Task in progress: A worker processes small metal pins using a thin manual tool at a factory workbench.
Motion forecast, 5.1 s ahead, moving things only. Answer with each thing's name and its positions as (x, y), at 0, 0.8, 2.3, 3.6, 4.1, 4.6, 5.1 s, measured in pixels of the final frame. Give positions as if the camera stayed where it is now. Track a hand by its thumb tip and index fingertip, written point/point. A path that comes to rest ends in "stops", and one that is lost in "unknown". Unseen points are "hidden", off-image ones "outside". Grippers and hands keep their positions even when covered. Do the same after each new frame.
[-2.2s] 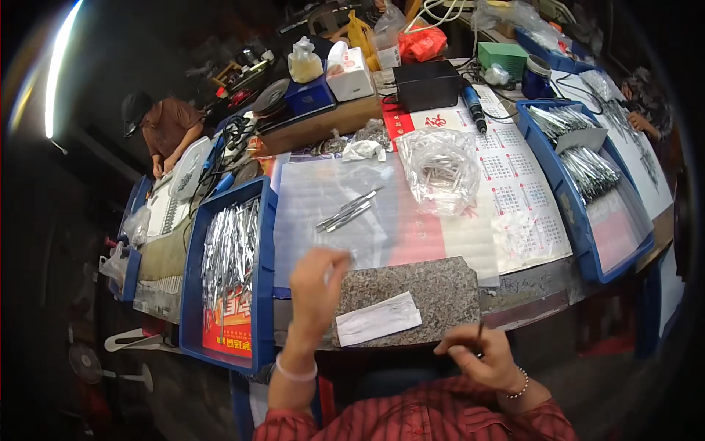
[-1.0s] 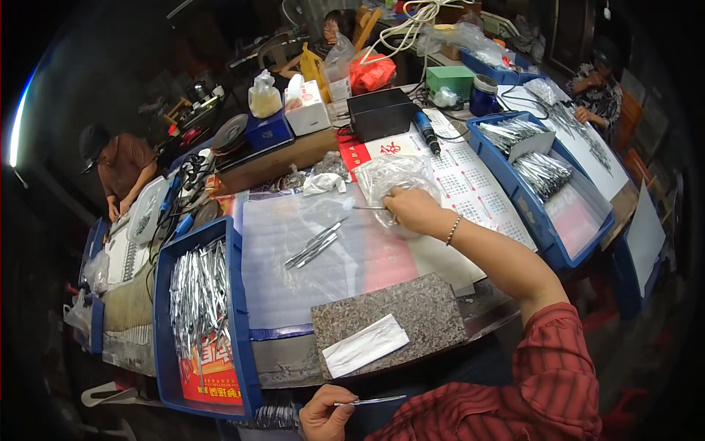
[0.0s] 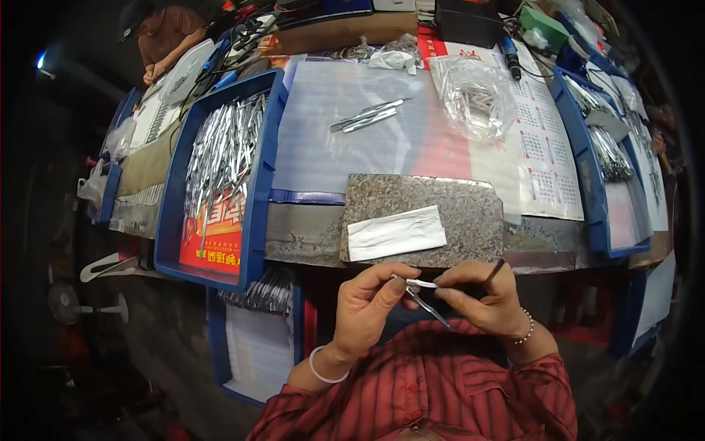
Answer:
small thin-handled hammer: (488, 279) (446, 342) (434, 252) (473, 243) (502, 249) (474, 276) (462, 238)
slim silver metal pin 1: (424, 304) (405, 297) (380, 256) (391, 251) (319, 307) hidden hidden
short shiny metal insert 1: (422, 283) (403, 294) hidden hidden hidden hidden hidden
left hand: (399, 284)/(413, 270) (390, 282)/(402, 277) (360, 265)/(359, 257) (359, 260)/(357, 254) (299, 324)/(293, 322) (274, 307)/(273, 304) (387, 281)/(378, 250)
right hand: (442, 294)/(440, 280) (421, 315)/(415, 303) (391, 255)/(398, 246) (445, 240)/(443, 234) (483, 249)/(466, 258) (444, 280)/(440, 280) (453, 249)/(455, 237)

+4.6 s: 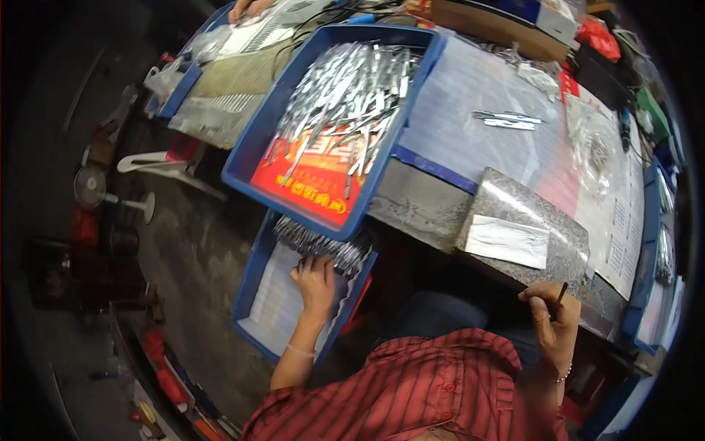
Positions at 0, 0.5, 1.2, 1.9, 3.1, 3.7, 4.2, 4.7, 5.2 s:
small thin-handled hammer: (557, 303) (551, 265) (593, 193) (574, 303) (617, 221) (589, 143) (555, 313) (571, 314) (566, 326)
slim silver metal pin 2: hidden hidden hidden (472, 108) (497, 303) (488, 304) (534, 305) (510, 346) (514, 326)
short shiny metal insert 2: hidden hidden hidden hidden hidden hidden hidden (550, 320) (545, 303)
left hand: (329, 263)/(329, 259) (473, 279)/(482, 247) (499, 191)/(505, 168) (463, 119)/(457, 112) (488, 294)/(491, 283) (483, 298)/(494, 289) (518, 299)/(531, 283) (520, 325)/(528, 322) (511, 292)/(521, 294)
right hand: (532, 298)/(528, 296) (542, 272)/(546, 262) (594, 207)/(595, 208) (567, 304)/(570, 294) (598, 221)/(596, 222) (590, 169)/(590, 159) (547, 323)/(547, 311) (531, 334)/(537, 322) (540, 321)/(551, 303)

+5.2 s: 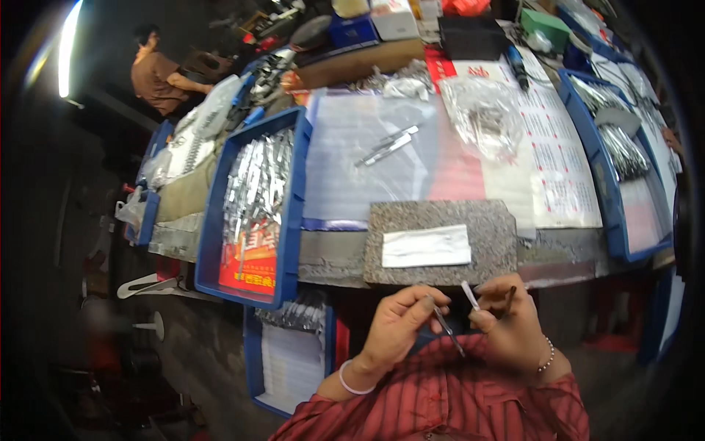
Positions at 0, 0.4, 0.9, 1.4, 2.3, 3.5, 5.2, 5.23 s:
small thin-handled hammer: (508, 306) (480, 340) (457, 361) (460, 345) (479, 264) (442, 293) (473, 300) (472, 300)
slim silver metal pin 2: (446, 327) (440, 321) (434, 314) (436, 300) (428, 266) (409, 267) (411, 329) (412, 329)
short shiny metal insert 2: (470, 295) (439, 311) (432, 310) hidden hidden hidden hidden hidden
left hand: (427, 300)/(443, 297) (417, 298)/(434, 293) (419, 299)/(430, 297) (423, 301)/(429, 288) (410, 275)/(414, 264) (393, 275)/(393, 265) (386, 337)/(382, 333) (386, 337)/(382, 333)
right hand: (473, 314)/(479, 293) (457, 332)/(451, 314) (447, 336)/(439, 320) (460, 319)/(446, 304) (445, 271)/(449, 256) (391, 275)/(399, 260) (441, 321)/(438, 317) (440, 321)/(437, 317)

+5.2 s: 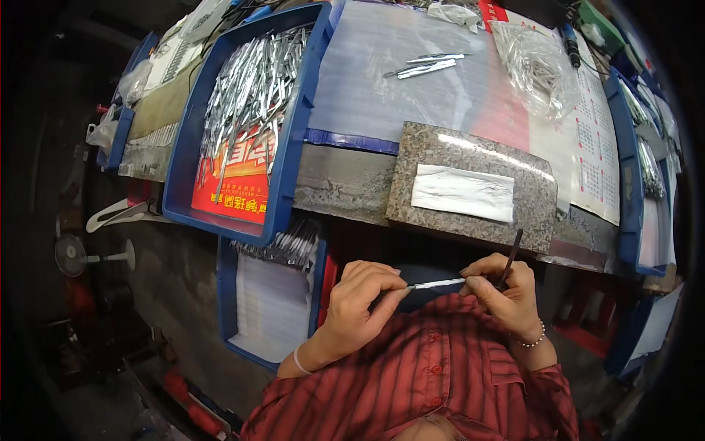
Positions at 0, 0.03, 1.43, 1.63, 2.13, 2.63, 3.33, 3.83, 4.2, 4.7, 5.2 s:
small thin-handled hammer: (509, 262) (508, 263) (422, 291) (428, 299) (473, 287) (539, 269) (565, 102) (509, 68) (553, 59) (535, 285) (500, 310)
slim silver metal pin 3: hidden hidden hidden hidden (432, 59) (466, 70) (436, 291) (418, 278) (424, 289) (473, 276) (467, 265)
short shiny metal insert 3: hidden hidden hidden hidden hidden hidden hidden hidden hidden (486, 265) (468, 263)
left hand: (401, 290)/(399, 286) (400, 290)/(398, 286) (310, 274)/(308, 263) (365, 249)/(370, 235) (425, 60)/(421, 53) (471, 90)/(462, 83) (431, 298)/(429, 285) (412, 275)/(407, 265) (419, 288)/(421, 277) (449, 250)/(462, 240) (454, 250)/(465, 244)
right hand: (469, 280)/(465, 274) (468, 281)/(464, 274) (416, 303)/(414, 292) (426, 313)/(424, 301) (470, 301)/(467, 292) (525, 274)/(528, 247) (547, 122)/(545, 126) (524, 89)/(525, 78) (560, 95)/(556, 86) (505, 286)/(501, 264) (485, 299)/(488, 271)

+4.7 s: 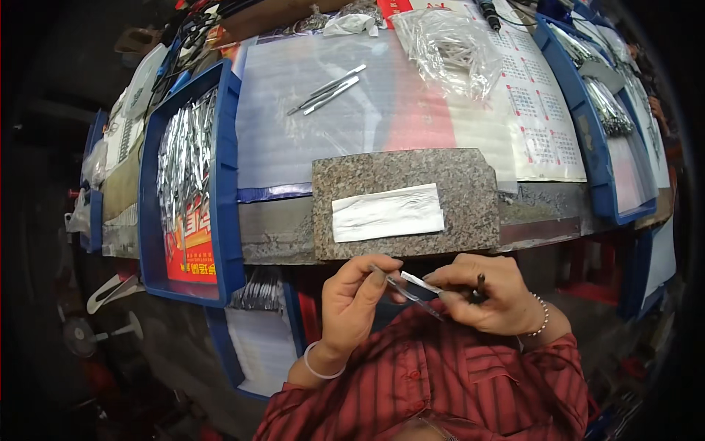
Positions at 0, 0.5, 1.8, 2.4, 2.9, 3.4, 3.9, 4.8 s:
small thin-handled hammer: (479, 289) (448, 321) (461, 256) (429, 245) (399, 223) (432, 229) (518, 237) (446, 282)
slim silver metal pin 3: (410, 294) (401, 286) (384, 230) (370, 231) (357, 231) (365, 232) (369, 234) hidden
short shiny metal insert 3: (419, 282) (402, 284) hidden hidden hidden hidden hidden hidden
left hand: (377, 277)/(391, 263) (381, 276)/(397, 264) (366, 240)/(364, 230) (352, 240)/(349, 230) (344, 239)/(342, 231) (343, 239)/(341, 231) (328, 251)/(324, 247) (255, 305)/(255, 304)
right hand: (447, 296)/(432, 279) (432, 312)/(421, 289) (445, 256)/(447, 238) (375, 246)/(390, 234) (343, 237)/(352, 217) (381, 236)/(381, 216) (493, 229)/(463, 232) (417, 294)/(415, 291)

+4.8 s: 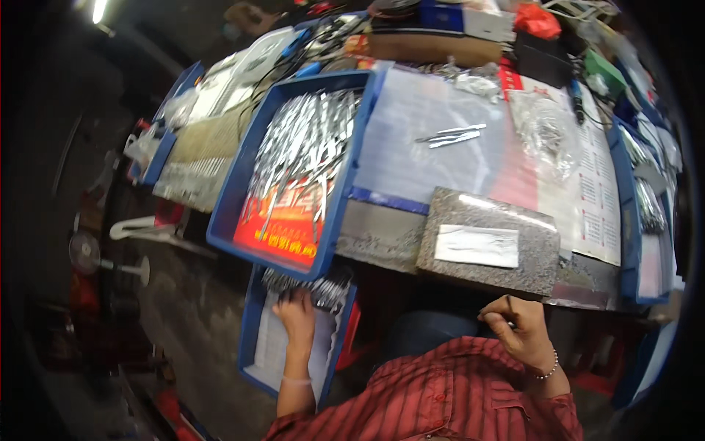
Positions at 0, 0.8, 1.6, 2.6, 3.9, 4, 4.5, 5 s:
small thin-handled hammer: (511, 312) (522, 320) (537, 268) (529, 127) (522, 348) (519, 349) (485, 346) (509, 358)
slim silver metal pin 4: hidden (455, 134) (506, 240) (453, 299) (473, 315) (473, 315) (466, 306) (484, 312)
short shiny metal insert 4: hidden hidden hidden hidden (481, 310) (481, 310) (466, 301) hidden
left hand: (307, 296)/(307, 295) (446, 132)/(440, 132) (502, 258)/(499, 220) (462, 307)/(461, 295) (472, 310)/(475, 287) (471, 308)/(475, 287) (459, 292)/(467, 288) (466, 311)/(472, 300)
right hand: (486, 317)/(485, 314) (507, 326)/(504, 321) (509, 292)/(500, 283) (544, 144)/(542, 143) (496, 332)/(496, 310) (495, 331)/(495, 310) (473, 334)/(472, 309) (504, 329)/(502, 313)

